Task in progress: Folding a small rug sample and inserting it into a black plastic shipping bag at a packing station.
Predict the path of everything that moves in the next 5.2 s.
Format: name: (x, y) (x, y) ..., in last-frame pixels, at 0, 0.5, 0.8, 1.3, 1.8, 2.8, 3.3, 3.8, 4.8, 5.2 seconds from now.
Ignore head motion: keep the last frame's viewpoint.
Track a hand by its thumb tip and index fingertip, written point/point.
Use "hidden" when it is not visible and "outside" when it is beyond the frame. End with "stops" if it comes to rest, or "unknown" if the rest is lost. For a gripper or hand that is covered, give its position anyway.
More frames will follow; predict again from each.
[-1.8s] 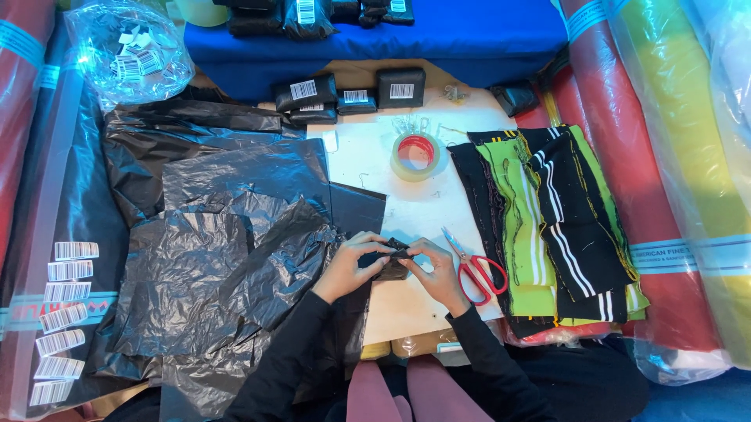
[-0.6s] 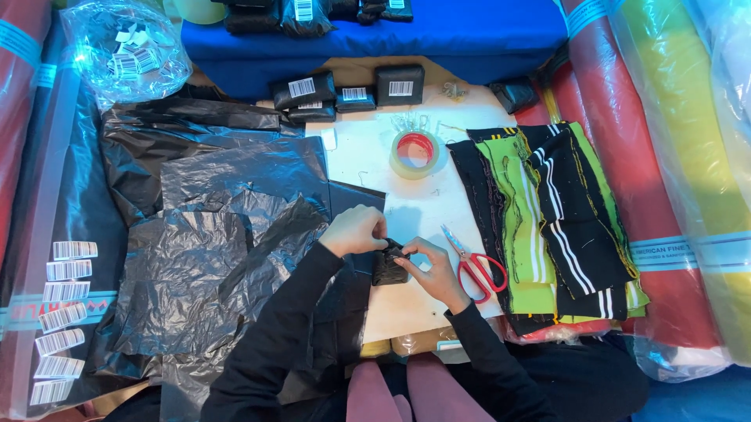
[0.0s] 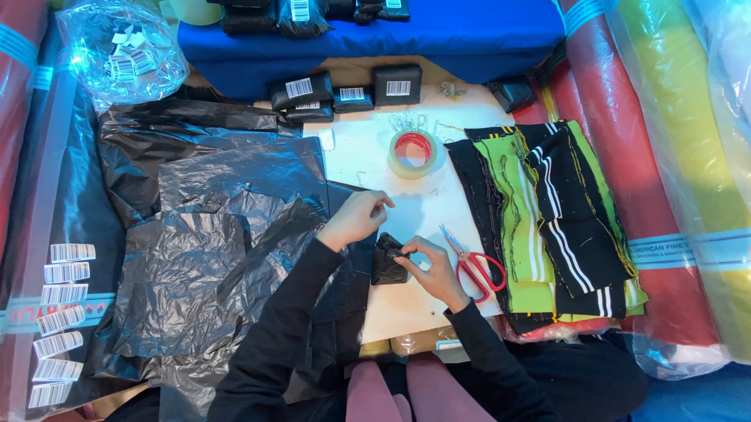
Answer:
left hand: (381, 211)/(391, 207) (378, 250)/(375, 254) (385, 247)/(380, 250) (376, 236)/(372, 241) (386, 257)/(384, 247) (386, 249)/(386, 248) (393, 242)/(394, 241) (387, 241)/(390, 233) stops
right hand: (397, 258)/(401, 255) (397, 259)/(401, 256) (397, 258)/(401, 254) (401, 254)/(403, 249) (395, 258)/(395, 250) (401, 253)/(403, 241) (406, 240)/(405, 243) (402, 242)/(404, 229) (399, 239)/(399, 237) (398, 239)/(399, 236)

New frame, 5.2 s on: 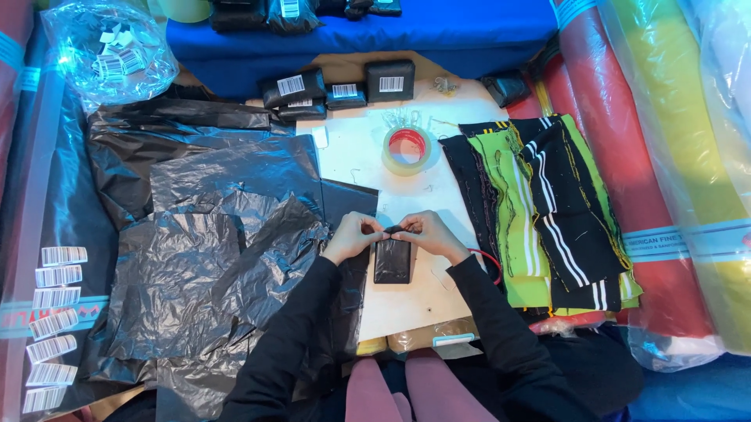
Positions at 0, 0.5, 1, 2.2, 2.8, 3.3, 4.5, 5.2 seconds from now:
small black plastic-wrapped package: (392, 258) (389, 256) (389, 254) (390, 254) (391, 254) (391, 255) (390, 252) (380, 245)
left hand: (386, 236)/(386, 232) (387, 232)/(385, 230) (382, 232)/(377, 231) (370, 241)/(368, 239) (375, 237)/(369, 238) (373, 239)/(374, 235) (400, 276)/(400, 252) (387, 266)/(388, 252)
right hand: (394, 235)/(395, 233) (392, 232)/(395, 231) (392, 233)/(394, 232) (393, 249)/(393, 244) (395, 249)/(387, 246) (397, 249)/(391, 252) (399, 241)/(404, 233) (397, 254)/(401, 243)

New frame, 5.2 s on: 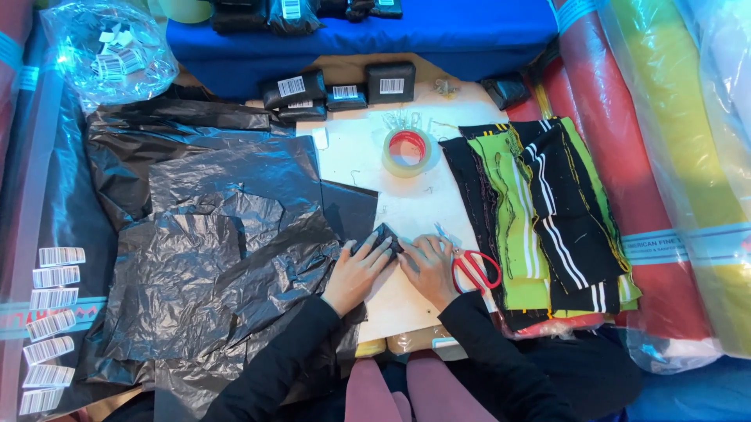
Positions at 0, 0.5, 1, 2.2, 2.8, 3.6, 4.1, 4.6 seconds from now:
left hand: (386, 268)/(388, 254) (389, 251)/(391, 241) (385, 251)/(387, 232) (394, 247)/(387, 253) (390, 248)/(382, 257) (390, 247)/(379, 247) (391, 248)/(376, 249) (385, 258)/(370, 256)
right hand: (397, 256)/(401, 245) (394, 271)/(395, 265) (396, 245)/(397, 239) (400, 255)/(405, 247) (399, 243)/(403, 239) (395, 250)/(397, 247) stops

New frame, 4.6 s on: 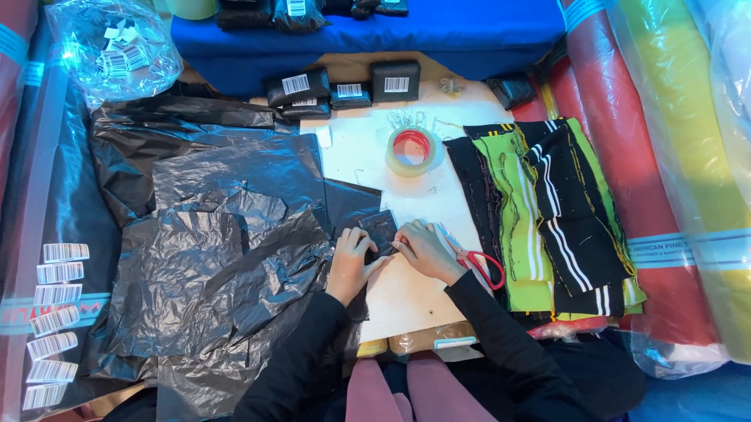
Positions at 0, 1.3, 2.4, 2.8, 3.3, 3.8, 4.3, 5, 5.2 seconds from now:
small black plastic-wrapped package: (377, 233) (376, 231) (387, 245) stops
left hand: (387, 256)/(371, 254) (376, 245)/(366, 246) (381, 277)/(389, 263) (381, 264)/(384, 246) (392, 263)/(398, 236) stops
right hand: (394, 246)/(400, 245) (392, 237)/(397, 241) (400, 251)/(400, 242) (402, 249)/(403, 237) (399, 245)/(401, 234) (399, 250)/(399, 231) (399, 244)/(397, 229) (407, 210)/(410, 200) (434, 157)/(444, 143)

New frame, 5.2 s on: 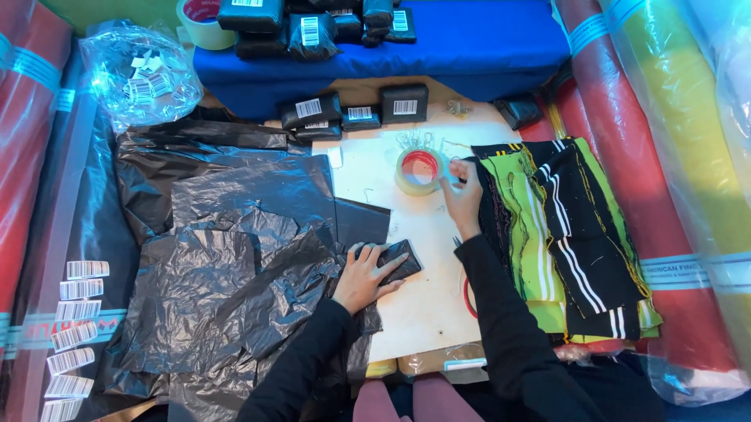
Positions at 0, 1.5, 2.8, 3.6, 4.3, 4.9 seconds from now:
clear tape roll with red core: (419, 171) (415, 191) stops
right hand: (442, 177)/(452, 163) (407, 153)/(402, 146) (410, 261)/(407, 237) (410, 264)/(406, 242) stops

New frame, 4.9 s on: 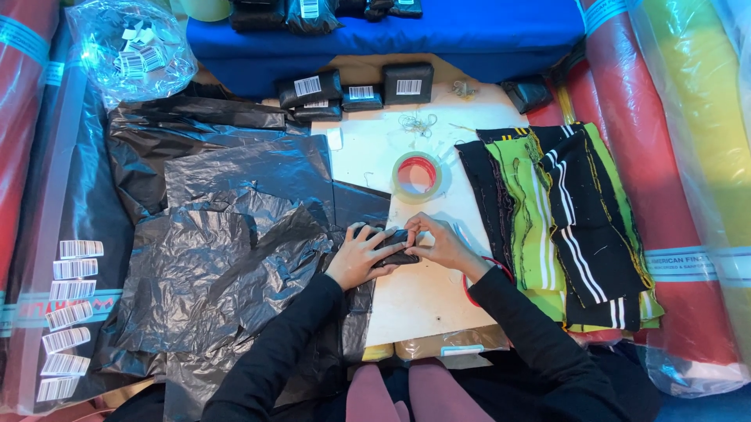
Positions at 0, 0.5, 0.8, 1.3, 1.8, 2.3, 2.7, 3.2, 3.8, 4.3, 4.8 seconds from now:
right hand: (407, 251)/(407, 230) (406, 251)/(403, 233) (405, 251)/(403, 230) (407, 253)/(412, 237) (410, 238)/(409, 246) (407, 244)/(411, 251) (405, 239)/(408, 246) (404, 229)/(408, 240) (409, 231)/(408, 241) (405, 226)/(407, 238) (409, 245)/(414, 254)

